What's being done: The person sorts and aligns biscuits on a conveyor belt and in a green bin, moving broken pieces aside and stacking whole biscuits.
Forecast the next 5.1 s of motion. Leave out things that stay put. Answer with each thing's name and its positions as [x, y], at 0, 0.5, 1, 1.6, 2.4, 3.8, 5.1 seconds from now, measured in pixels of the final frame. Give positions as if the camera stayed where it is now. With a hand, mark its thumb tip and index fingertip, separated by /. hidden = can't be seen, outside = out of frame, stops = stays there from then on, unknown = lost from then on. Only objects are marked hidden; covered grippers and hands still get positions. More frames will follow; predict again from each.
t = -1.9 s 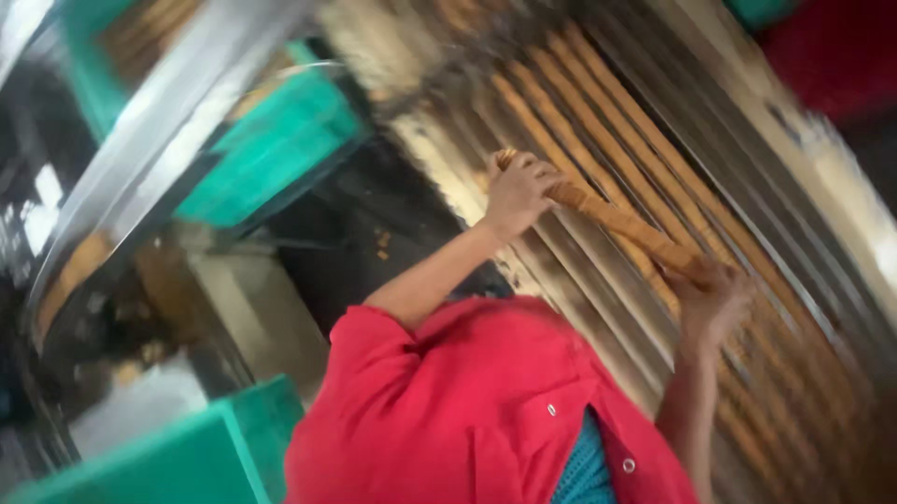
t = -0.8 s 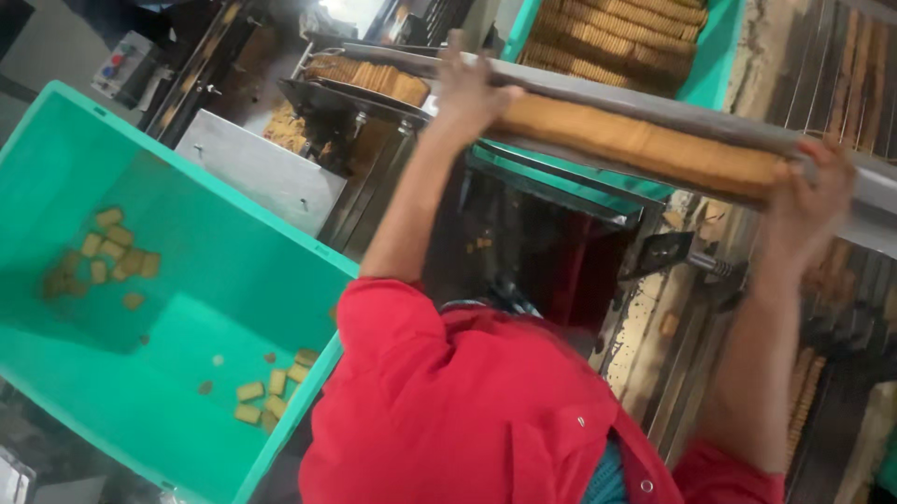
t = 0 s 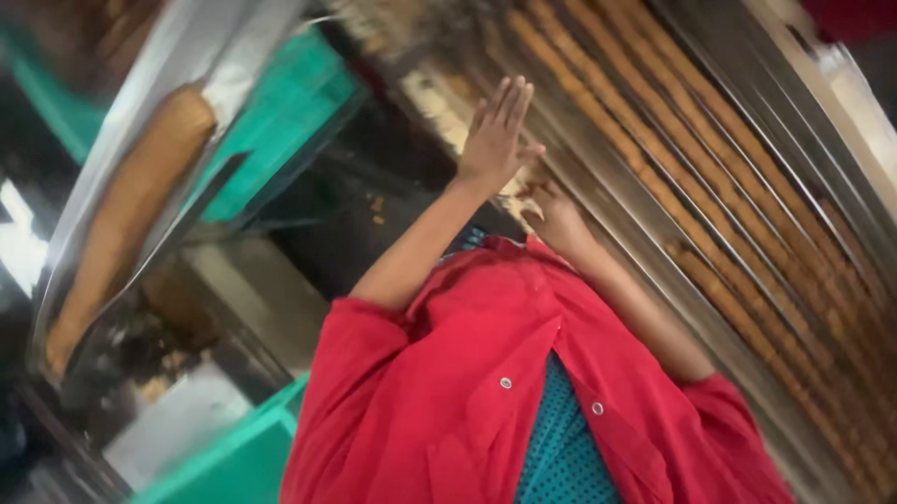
row of biscuits: hidden [706, 248] [693, 235] [710, 198] outside hidden hidden
row of biscuits: hidden [750, 288] [750, 288] [750, 288] hidden [689, 257] [675, 90]
left hand: [545, 152]/[526, 86] [655, 187]/[644, 166] [628, 193]/[650, 174] [652, 182]/[662, 157] [334, 5]/outside [635, 217]/[633, 180] [587, 117]/[581, 79]
right hand: [522, 214]/[520, 195] [753, 322]/[787, 312] [716, 288]/[746, 282] [753, 252]/[779, 244] outside [714, 316]/[761, 313] [772, 110]/[799, 85]

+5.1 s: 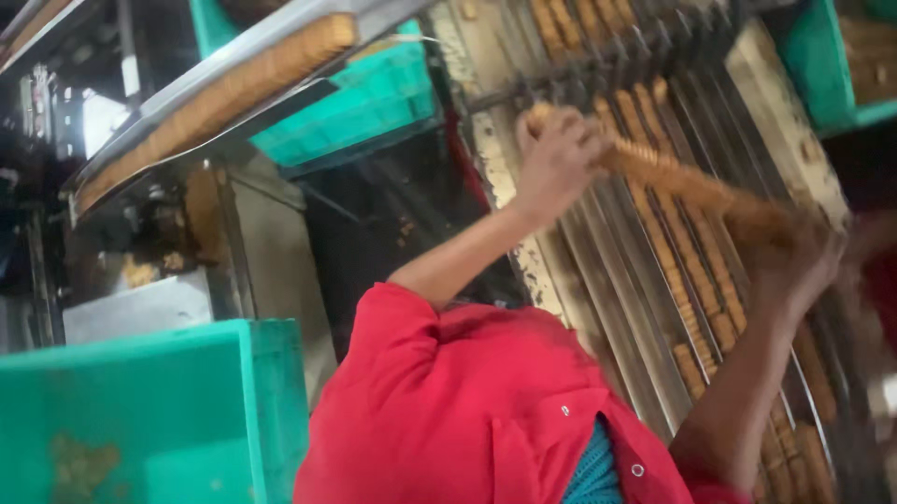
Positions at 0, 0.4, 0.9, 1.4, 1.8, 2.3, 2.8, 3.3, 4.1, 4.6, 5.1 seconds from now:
row of biscuits: [676, 178] outside outside hidden hidden hidden hidden hidden hidden hidden hidden
row of biscuits: hidden hidden hidden hidden [690, 477] [685, 464] [659, 394] [682, 355] outside outside hidden
left hand: [600, 177]/[605, 143] outside [374, 9]/outside [589, 318]/[612, 293] [632, 411]/[651, 376] [620, 377]/[637, 354] [616, 351]/[634, 334] [639, 320]/[658, 302] outside [453, 58]/[422, 12] [207, 286]/[199, 280]
right hand: [761, 243]/[787, 228] outside outside [580, 346]/[596, 336] outside outside [668, 452]/[693, 458] [704, 431]/[733, 431] outside outside [237, 73]/[226, 68]

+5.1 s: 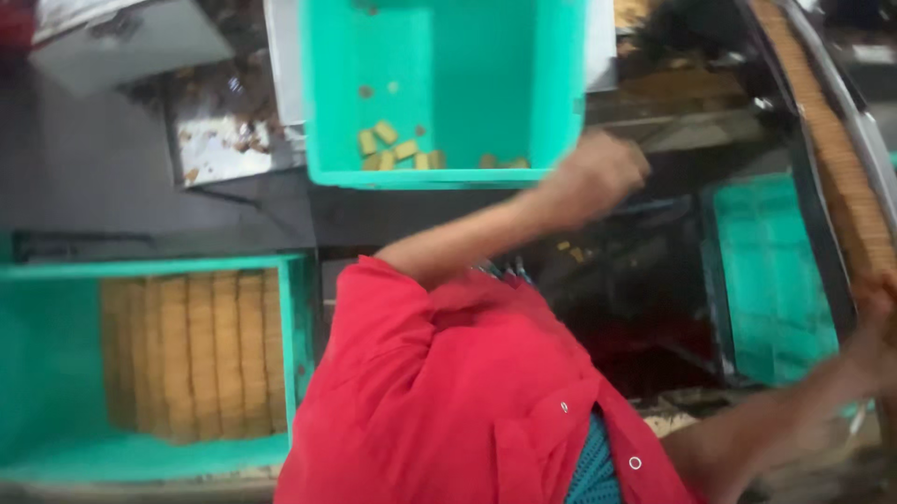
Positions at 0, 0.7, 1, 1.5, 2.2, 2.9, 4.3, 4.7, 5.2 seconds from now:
handful of loose biscuits: outside outside outside outside outside outside [876, 380] outside outside
left hand: [623, 188]/[632, 181] outside outside outside outside outside [831, 311]/[826, 331] [809, 485]/[799, 482] [799, 463]/[801, 478]
right hand: [885, 275]/outside [459, 4]/outside outside outside outside outside [878, 419]/outside outside outside

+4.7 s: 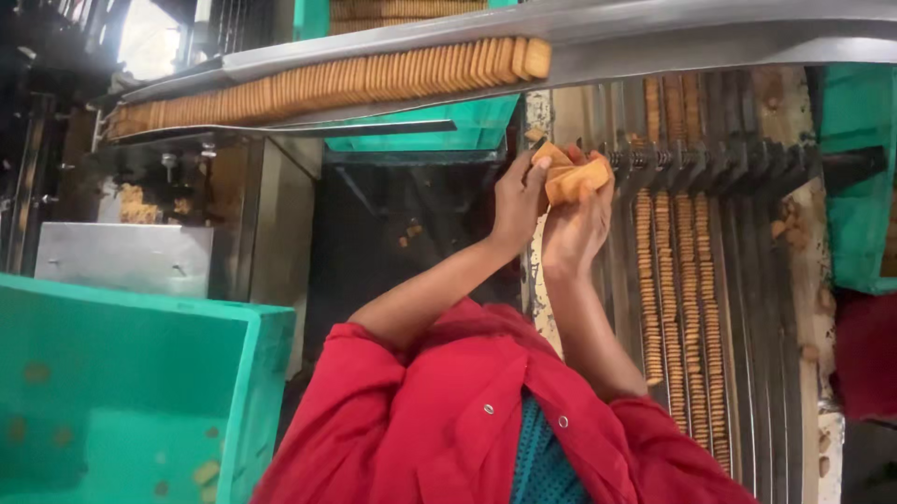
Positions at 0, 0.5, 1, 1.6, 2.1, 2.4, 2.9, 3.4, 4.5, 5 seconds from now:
handful of loose biscuits: [572, 174] [553, 182] [554, 197] [502, 80] [412, 74] [377, 90] hidden hidden hidden hidden
row of biscuits: hidden hidden hidden hidden hidden hidden [622, 472] [622, 472] [675, 410] [677, 32]
left hand: [545, 164]/[549, 164] [534, 161]/[550, 157] [530, 173]/[555, 145] [437, 120]/[410, 42] [390, 111]/[383, 56] [364, 114]/[351, 46] [534, 264]/[550, 246] [611, 410]/[627, 382] [644, 373]/[664, 356] [583, 81]/[563, 28]
right hand: [587, 184]/[593, 155] [551, 176]/[555, 141] [568, 202]/[562, 173] [487, 101]/[514, 60] [423, 76]/[431, 45] [385, 95]/[387, 71] [511, 293]/[522, 274] outside [686, 473]/[719, 480] [771, 74]/[799, 27]

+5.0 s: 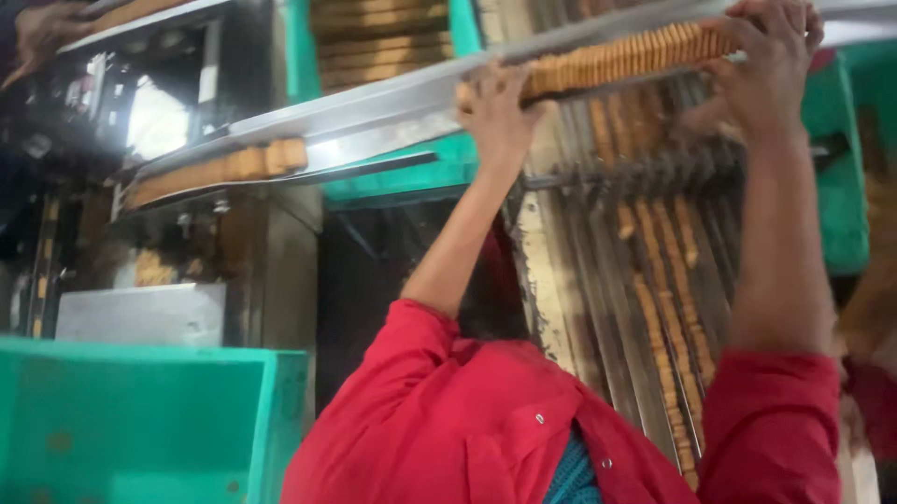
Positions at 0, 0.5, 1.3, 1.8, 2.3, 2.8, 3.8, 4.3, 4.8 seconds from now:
row of biscuits: [624, 59] [453, 107] [383, 128] [350, 135] [355, 120] hidden hidden hidden hidden
row of biscuits: hidden hidden hidden hidden hidden outside outside [726, 430] [627, 54]
left hand: [553, 107]/[529, 68] [364, 122]/[319, 100] [225, 171]/[225, 164] [204, 164]/[196, 171] [497, 212]/[505, 202] [631, 439]/[653, 414] [638, 449]/[659, 434] [682, 396]/[704, 380] [559, 102]/[542, 61]
right hand: [708, 81]/[721, 42] [545, 88]/[545, 58] [475, 109]/[479, 81] [420, 126]/[424, 100] [538, 318]/[548, 300] outside outside [749, 489]/[772, 498] [703, 71]/[717, 37]

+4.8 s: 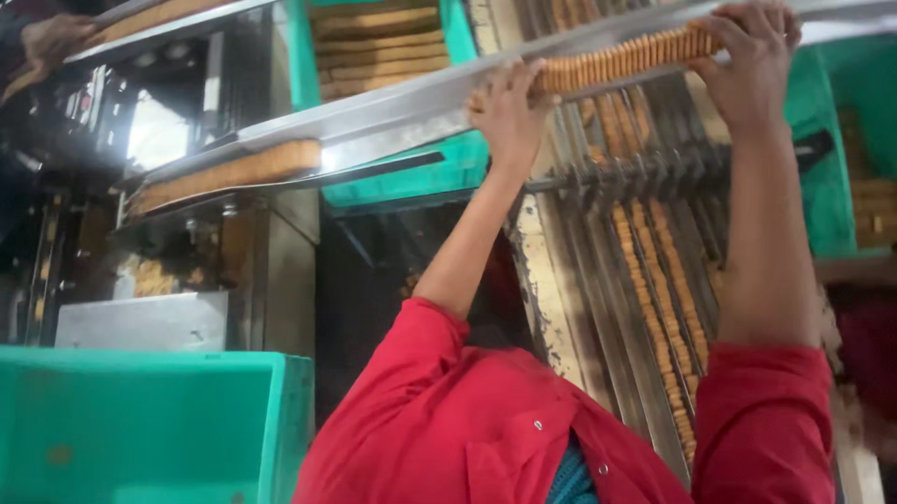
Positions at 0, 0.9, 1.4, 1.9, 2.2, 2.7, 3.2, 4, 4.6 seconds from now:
row of biscuits: [624, 60] [384, 124] hidden hidden hidden hidden hidden hidden hidden
row of biscuits: hidden hidden hidden outside outside [695, 479] [729, 271] [499, 102] hidden
left hand: [558, 106]/[541, 67] [348, 156]/[315, 125] [640, 385]/[664, 342] [658, 457]/[672, 436] [654, 404]/[682, 410] [669, 430]/[687, 418] [646, 252]/[652, 225] [405, 117]/[361, 98] [642, 367]/[661, 349]
right hand: [695, 77]/[708, 45] [505, 251]/[504, 234] [600, 463]/[614, 452] outside outside outside [806, 346]/[835, 325] [609, 93]/[613, 68] [621, 427]/[640, 417]

